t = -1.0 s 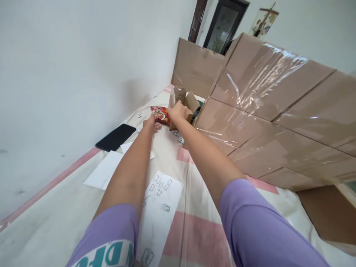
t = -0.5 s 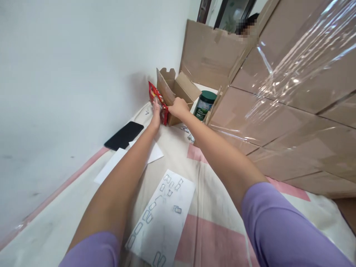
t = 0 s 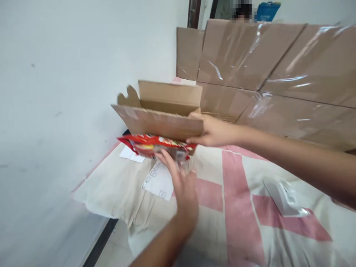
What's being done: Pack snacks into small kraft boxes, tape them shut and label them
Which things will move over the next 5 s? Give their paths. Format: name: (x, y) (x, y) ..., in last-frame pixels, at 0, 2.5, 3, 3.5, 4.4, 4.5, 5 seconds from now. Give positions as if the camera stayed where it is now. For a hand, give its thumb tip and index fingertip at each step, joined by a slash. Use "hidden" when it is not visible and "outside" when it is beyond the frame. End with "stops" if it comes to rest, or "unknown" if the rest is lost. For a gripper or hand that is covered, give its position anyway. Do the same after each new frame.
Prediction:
small kraft box: (162, 119) hidden (242, 179) (255, 185) (237, 180) (236, 180) (227, 179)
red snack packet: (157, 146) (225, 166) (229, 176) (249, 183) hidden hidden hidden
right hand: (187, 141)/(185, 131) (234, 173)/(237, 175) (241, 180)/(246, 181) (334, 212)/(296, 182) (295, 201)/(311, 184) (294, 200)/(311, 182) (329, 198)/(323, 184)

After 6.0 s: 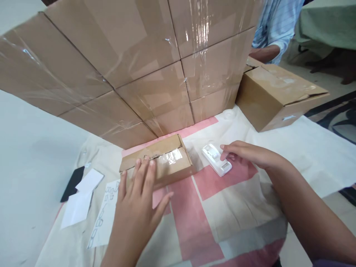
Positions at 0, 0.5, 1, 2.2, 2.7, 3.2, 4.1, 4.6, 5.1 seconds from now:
small kraft box: (157, 163) (137, 173) stops
white tape dispenser: (216, 158) (213, 155) (213, 158) (209, 153) (210, 153) (208, 153) (209, 153) stops
left hand: (172, 191)/(159, 163) (230, 174)/(228, 152) (227, 171)/(211, 145) (217, 164)/(201, 139) (221, 165)/(200, 138) (221, 165)/(201, 138) (220, 164)/(201, 139) (221, 166)/(202, 139) (222, 167)/(203, 139)
right hand: (218, 147)/(225, 162) (218, 143)/(229, 155) (215, 146)/(221, 161) (208, 149)/(220, 155) (207, 150)/(219, 156) (208, 152)/(225, 160) (214, 160)/(229, 171) (219, 161)/(235, 173) (222, 165)/(235, 174)

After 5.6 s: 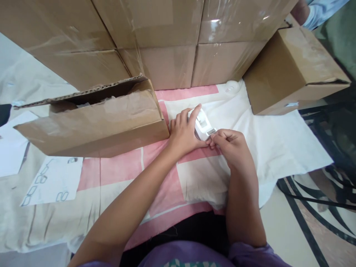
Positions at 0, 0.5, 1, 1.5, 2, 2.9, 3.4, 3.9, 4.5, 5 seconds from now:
small kraft box: (97, 121) (97, 121) (97, 121) (97, 121) (97, 121) (97, 121) (111, 116) (118, 113) (121, 112) (120, 112)
strip of clear tape: hidden hidden hidden hidden (206, 132) (102, 118) outside outside (28, 90) (54, 108)
left hand: (210, 139)/(199, 106) (210, 140)/(199, 106) (210, 140)/(199, 106) (210, 140)/(199, 106) (204, 132)/(205, 121) (87, 146)/(100, 162) outside outside (25, 89)/(28, 78) (44, 98)/(46, 65)
right hand: (213, 139)/(221, 148) (212, 137)/(217, 148) (212, 138)/(221, 148) (212, 140)/(223, 151) (209, 142)/(214, 152) (177, 142)/(181, 108) (103, 138)/(71, 95) (99, 143)/(87, 103) (98, 137)/(87, 105) (97, 135)/(84, 103)

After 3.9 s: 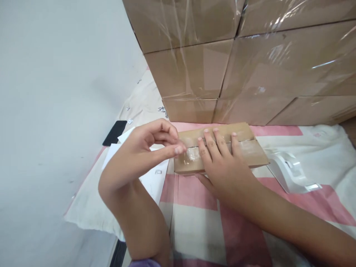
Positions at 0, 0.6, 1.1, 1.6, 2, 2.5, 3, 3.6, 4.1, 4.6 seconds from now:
strip of clear tape: (184, 145) (183, 132) (194, 146) (196, 146) (192, 144) (193, 145) (192, 146) (189, 144) stops
left hand: (185, 146)/(177, 147) (188, 135)/(180, 123) (197, 142)/(192, 117) (197, 146)/(194, 116) (193, 151)/(199, 124) (192, 148)/(197, 122) (198, 149)/(200, 126) (196, 144)/(190, 124) (191, 147)/(193, 126) (190, 147)/(192, 129)

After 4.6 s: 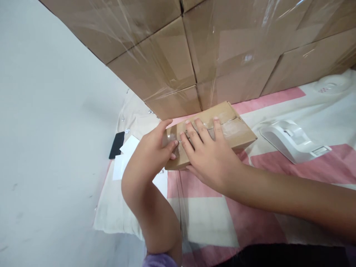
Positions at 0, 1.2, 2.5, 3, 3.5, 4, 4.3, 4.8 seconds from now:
left hand: (175, 142)/(174, 123) (176, 137)/(175, 130) (143, 196)/(143, 187) (142, 200)/(146, 191) (148, 202)/(149, 193) (149, 201)/(151, 195) (170, 203)/(168, 191) (169, 201)/(168, 194)
right hand: (188, 160)/(181, 132) (187, 161)/(182, 133) (182, 229)/(166, 207) (180, 224)/(167, 200) (180, 220)/(167, 198) (180, 214)/(167, 192) (183, 205)/(166, 184) (183, 205)/(165, 186)

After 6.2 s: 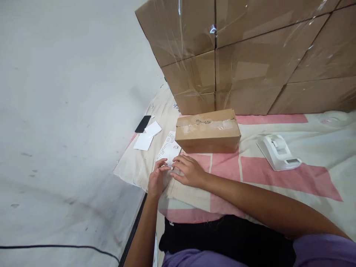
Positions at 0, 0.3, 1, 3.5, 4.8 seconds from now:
small white label sticker: (171, 170) (172, 168) hidden (224, 153) hidden
left hand: (158, 168)/(169, 169) (160, 167)/(170, 170) (175, 128)/(176, 124) (177, 113)/(179, 118) (179, 114)/(181, 121)
right hand: (172, 174)/(172, 168) (173, 171)/(173, 170) (226, 163)/(227, 168) (225, 151)/(224, 144) (220, 160)/(227, 134)

